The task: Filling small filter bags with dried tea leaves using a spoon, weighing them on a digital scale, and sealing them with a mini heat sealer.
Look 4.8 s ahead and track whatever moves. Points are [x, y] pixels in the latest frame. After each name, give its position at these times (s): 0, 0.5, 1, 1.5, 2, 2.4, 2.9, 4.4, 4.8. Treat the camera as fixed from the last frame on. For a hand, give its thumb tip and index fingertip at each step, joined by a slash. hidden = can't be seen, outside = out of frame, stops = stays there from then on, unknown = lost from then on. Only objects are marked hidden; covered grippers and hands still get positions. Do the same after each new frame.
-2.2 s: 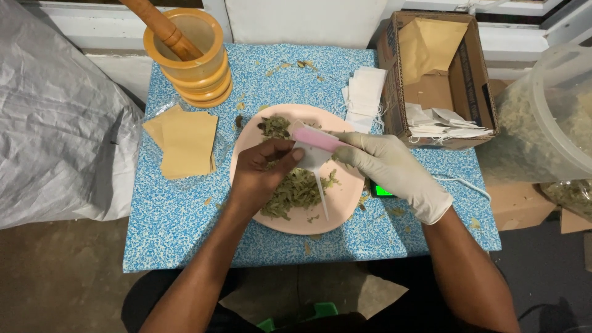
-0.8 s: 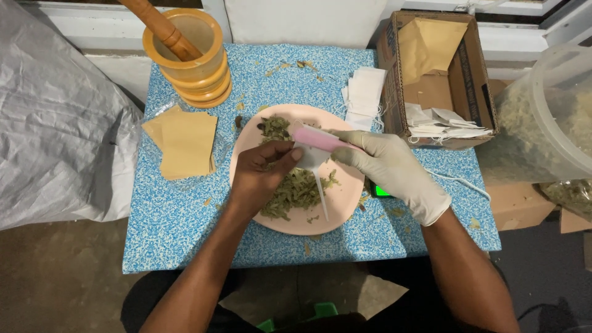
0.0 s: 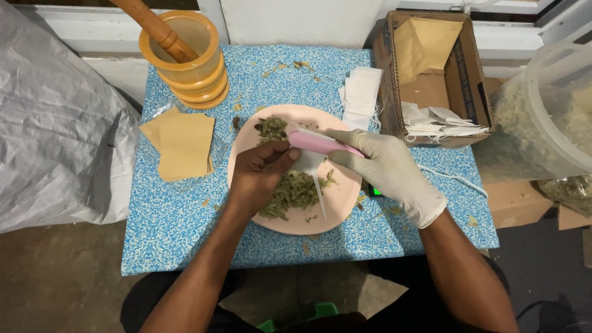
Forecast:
pink mini heat sealer: [326, 142] [327, 141] [347, 136] [396, 146] [428, 166] [427, 170] [425, 174] [435, 190] [435, 190]
white filter bag: [308, 156] [306, 156] [304, 148] [304, 145] [303, 144] [301, 143] [303, 144] [319, 164] [319, 164]
left hand: [297, 150]/[298, 147] [292, 149]/[294, 146] [289, 145]/[293, 142] [290, 149]/[289, 141] [289, 149]/[289, 140] [287, 149]/[286, 137] [288, 150]/[287, 138] [307, 173]/[312, 162] [306, 173]/[310, 160]
right hand: [332, 156]/[330, 134] [331, 154]/[329, 130] [348, 148]/[346, 122] [397, 163]/[395, 134] [425, 180]/[435, 158] [422, 182]/[437, 161] [422, 187]/[436, 161] [312, 170]/[300, 155] [309, 170]/[312, 161]

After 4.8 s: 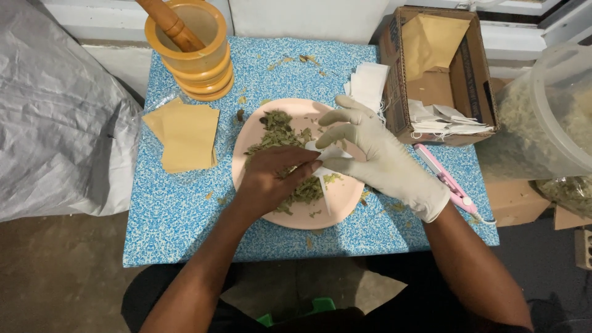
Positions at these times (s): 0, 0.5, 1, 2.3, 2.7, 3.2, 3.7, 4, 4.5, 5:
white filter bag: [327, 158] [322, 155] [335, 144] [419, 112] [417, 113] [416, 111] hidden hidden hidden hidden
left hand: [314, 167]/[318, 155] [307, 152]/[312, 141] [305, 144]/[314, 131] [303, 148]/[310, 140] [302, 147]/[309, 139] [300, 146]/[306, 138] [296, 145]/[303, 136] [293, 140]/[302, 130] [294, 150]/[301, 137] [292, 146]/[297, 138]
right hand: [318, 164]/[322, 155] [332, 152]/[330, 144] [350, 144]/[347, 140] [425, 108]/[427, 110] [426, 118]/[427, 110] [426, 112]/[434, 132] [429, 102]/[441, 118] [408, 97]/[410, 91] [373, 95]/[370, 97] [370, 93]/[376, 100]

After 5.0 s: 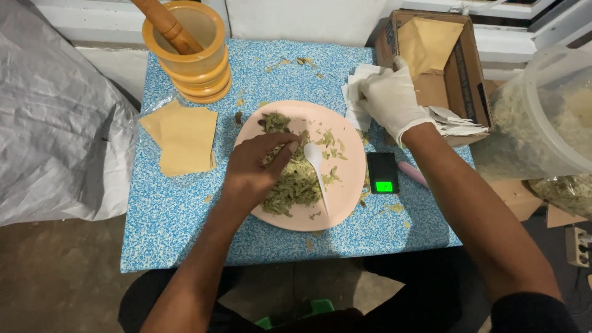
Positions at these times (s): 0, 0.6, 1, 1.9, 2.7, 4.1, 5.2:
white filter bag: [361, 84] [366, 83] [368, 80] [301, 163] [307, 160] [311, 162] [316, 162]
left hand: [294, 147]/[299, 139] [295, 147]/[299, 138] [294, 146]/[298, 133] [300, 154]/[298, 143] [292, 142]/[299, 140] [320, 175]/[308, 131] [318, 174]/[313, 143]
right hand: [369, 94]/[374, 101] [378, 71]/[376, 74] [383, 59]/[385, 62] [316, 161]/[317, 156] [345, 131]/[332, 139] [320, 159]/[313, 151] [312, 171]/[304, 162]

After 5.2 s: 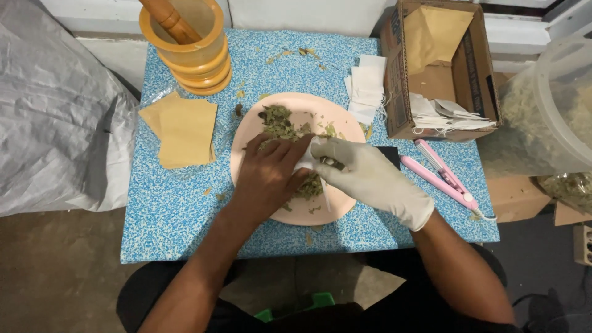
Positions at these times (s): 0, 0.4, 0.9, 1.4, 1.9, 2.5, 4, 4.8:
white filter bag: [307, 155] [296, 143] [278, 137] stops
white plastic spoon: [326, 192] [326, 192] [315, 161] [321, 143] [346, 193] [325, 178] [321, 158] [343, 164]
left hand: [316, 168]/[311, 137] [296, 154]/[296, 126] [283, 146]/[278, 119] stops
right hand: [309, 165]/[302, 155] [335, 140]/[333, 131] [321, 195]/[332, 178] [359, 165]/[349, 148] [382, 180]/[374, 180] [364, 169]/[356, 172] [360, 152]/[355, 158] [381, 159]/[364, 158]

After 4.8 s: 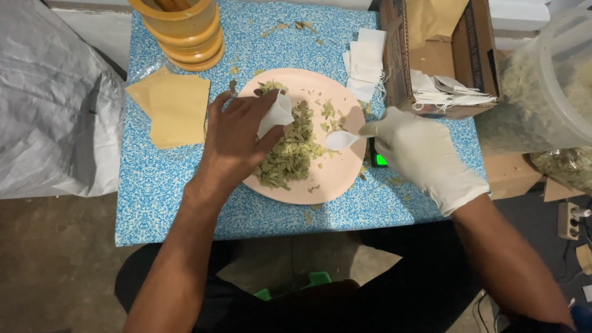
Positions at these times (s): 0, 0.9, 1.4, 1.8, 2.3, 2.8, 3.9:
white filter bag: [277, 114] [282, 119] [292, 129] [305, 140] [307, 139] [298, 133] [286, 123]
white plastic spoon: [349, 139] [344, 133] [353, 128] [355, 122] [337, 127] [340, 112] [322, 146]
left hand: [282, 128]/[276, 95] [289, 131]/[283, 98] [299, 142]/[295, 109] [306, 152]/[304, 122] [304, 151]/[303, 125] [300, 145]/[296, 117] [291, 134]/[284, 106]
right hand: [382, 137]/[364, 136] [382, 132]/[368, 130] [392, 121]/[376, 123] [408, 117]/[375, 114] [382, 117]/[351, 115] [386, 107]/[360, 101] [351, 139]/[343, 150]

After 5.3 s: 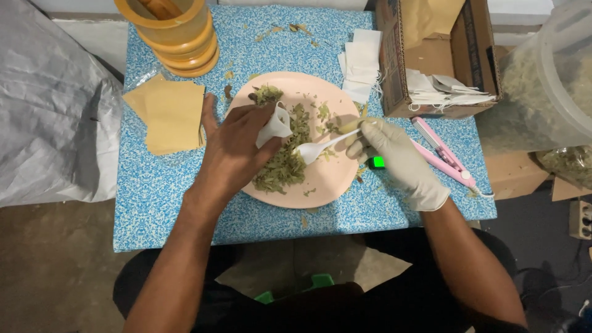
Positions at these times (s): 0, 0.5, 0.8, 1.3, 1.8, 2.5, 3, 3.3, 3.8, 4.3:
white filter bag: [275, 126] [285, 133] [279, 131] [272, 125] [271, 124] [271, 125] [279, 132] [288, 138] stops
white plastic spoon: [326, 144] [352, 124] [343, 126] [334, 171] [326, 151] [329, 142] [348, 127] [351, 123] [342, 130] [337, 134]
left hand: [282, 139]/[272, 110] [288, 146]/[284, 115] [284, 145]/[279, 117] [275, 139]/[269, 107] [275, 139]/[268, 107] [274, 140]/[268, 106] [284, 148]/[278, 115] [292, 151]/[287, 120] [296, 153]/[293, 125] [292, 151]/[292, 123]
right hand: [361, 123]/[346, 129] [400, 102]/[373, 109] [390, 110]/[367, 113] [363, 133]/[350, 150] [352, 128]/[342, 139] [360, 132]/[346, 135] [398, 110]/[374, 114] [410, 112]/[385, 114] [389, 122]/[368, 121] [378, 136]/[360, 133]

